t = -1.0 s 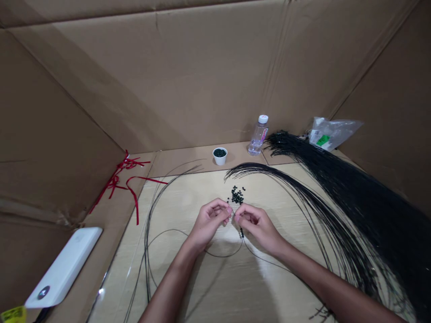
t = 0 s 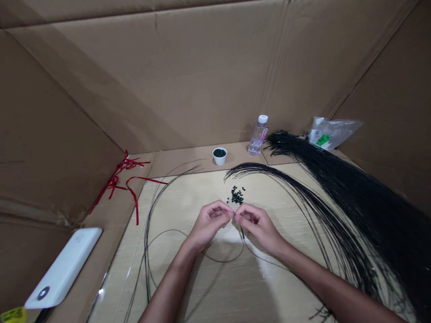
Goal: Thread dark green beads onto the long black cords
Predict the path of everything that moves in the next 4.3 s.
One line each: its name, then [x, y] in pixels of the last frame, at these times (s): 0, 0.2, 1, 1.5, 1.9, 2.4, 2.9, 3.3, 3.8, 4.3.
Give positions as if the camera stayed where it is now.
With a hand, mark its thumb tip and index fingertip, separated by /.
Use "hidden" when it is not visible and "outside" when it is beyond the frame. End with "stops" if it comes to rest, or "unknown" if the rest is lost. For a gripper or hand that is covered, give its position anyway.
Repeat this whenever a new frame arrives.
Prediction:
black cord strand with beads: [259, 257] [260, 257] [257, 258] [257, 257] [239, 252] [240, 249] [234, 232] [231, 225] [240, 220] [234, 222]
left hand: [237, 214]/[232, 217] [236, 214]/[235, 212] [230, 221]/[233, 225] [229, 221]/[232, 229] [226, 223]/[226, 229] [228, 218]/[231, 225] [217, 205]/[219, 213] [213, 203]/[216, 211] [221, 201]/[214, 188] [238, 215]/[231, 219]
right hand: [235, 218]/[238, 224] [234, 217]/[238, 224] [232, 220]/[236, 228] [233, 220]/[237, 228] [232, 222]/[233, 232] [236, 220]/[232, 227] [232, 218]/[232, 223] [231, 221]/[235, 233] [235, 213]/[234, 225] [232, 217]/[233, 232]

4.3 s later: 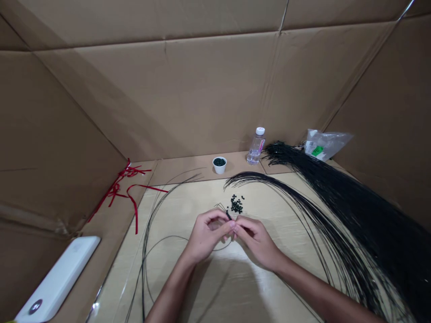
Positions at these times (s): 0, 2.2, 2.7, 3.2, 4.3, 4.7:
black cord strand with beads: [234, 231] [243, 222] [361, 191] hidden hidden hidden
long thin black cord: hidden [189, 247] [189, 247] [188, 258] [210, 266] [223, 262]
right hand: [232, 226]/[233, 241] [363, 270]/[362, 283] unknown

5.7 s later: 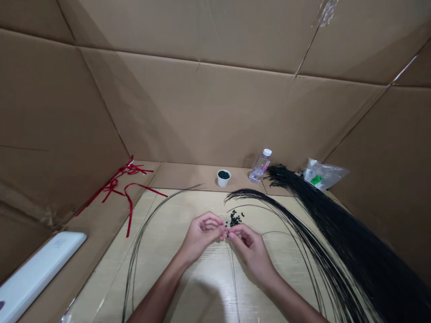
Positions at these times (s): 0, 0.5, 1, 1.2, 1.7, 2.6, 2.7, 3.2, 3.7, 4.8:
long thin black cord: [235, 284] [238, 286] [237, 288] [238, 289] [239, 292] [242, 301] [242, 302] [244, 302] [245, 303] [248, 306]
long thin black cord: [286, 234] [291, 234] [293, 234] [294, 234] [293, 233] [297, 236] stops
left hand: [228, 227]/[223, 227] [231, 233]/[225, 231] [230, 231]/[223, 231] [228, 229]/[224, 229] [225, 232]/[228, 238] [234, 228]/[232, 227] [234, 228]/[232, 227] [235, 230]/[233, 229] [235, 232]/[233, 230] [237, 234]/[233, 233]
right hand: [229, 232]/[229, 236] [230, 232]/[229, 238] [230, 233]/[228, 239] [232, 232]/[231, 240] [236, 232]/[238, 242] [234, 239]/[237, 249] [235, 239]/[237, 249] [235, 239]/[236, 248] [236, 239]/[238, 248] [234, 235]/[234, 247]

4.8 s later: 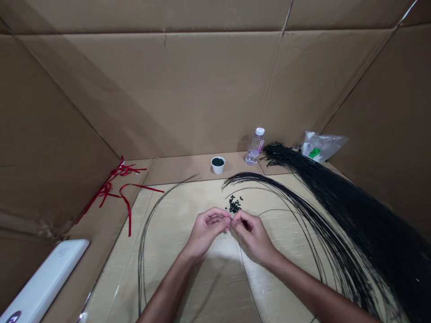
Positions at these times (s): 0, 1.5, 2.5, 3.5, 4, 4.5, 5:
long thin black cord: [249, 284] [248, 286] [255, 285] [263, 284] stops
long thin black cord: [294, 214] [293, 214] [294, 216] [296, 223] stops
dark green bead: [230, 218] [230, 220] hidden [250, 253] stops
dark green bead: [227, 221] [227, 221] [227, 221] [227, 221] [228, 221] [228, 213] [229, 213]
left hand: [233, 219]/[230, 219] [232, 221]/[229, 219] [228, 214]/[225, 218] [225, 218]/[226, 223] [227, 219]/[230, 224] [229, 216]/[229, 212] [231, 217]/[231, 215]

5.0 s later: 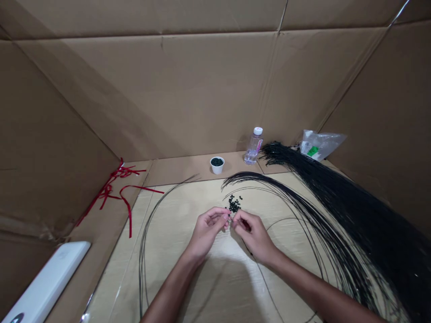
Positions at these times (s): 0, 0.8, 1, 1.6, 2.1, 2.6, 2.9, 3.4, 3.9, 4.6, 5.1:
dark green bead: [251, 254] [253, 256] [254, 256] [253, 255] [252, 255] [252, 255] [253, 255] [253, 255] [249, 252] [246, 246] [244, 242]
dark green bead: [229, 213] [230, 215] [230, 215] [232, 219] [232, 220] [231, 220] [232, 220] [232, 220] [231, 221] hidden hidden
left hand: [231, 216]/[231, 214] [232, 216]/[232, 216] [233, 216]/[232, 217] [234, 220]/[234, 220] [234, 220]/[233, 221] [234, 220]/[233, 220] [234, 220]/[233, 220] [235, 222]/[234, 223] [235, 223]/[233, 222] [226, 211]/[223, 215] [226, 212]/[223, 215]

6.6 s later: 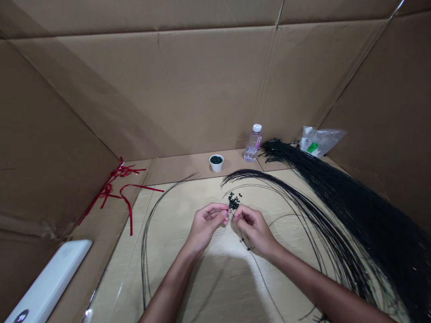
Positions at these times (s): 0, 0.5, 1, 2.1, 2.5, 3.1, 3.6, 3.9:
long thin black cord: [265, 284] [267, 284] [268, 285] [270, 287] [270, 287] [271, 289] stops
dark green bead: [242, 239] [243, 242] [244, 243] [247, 247] stops

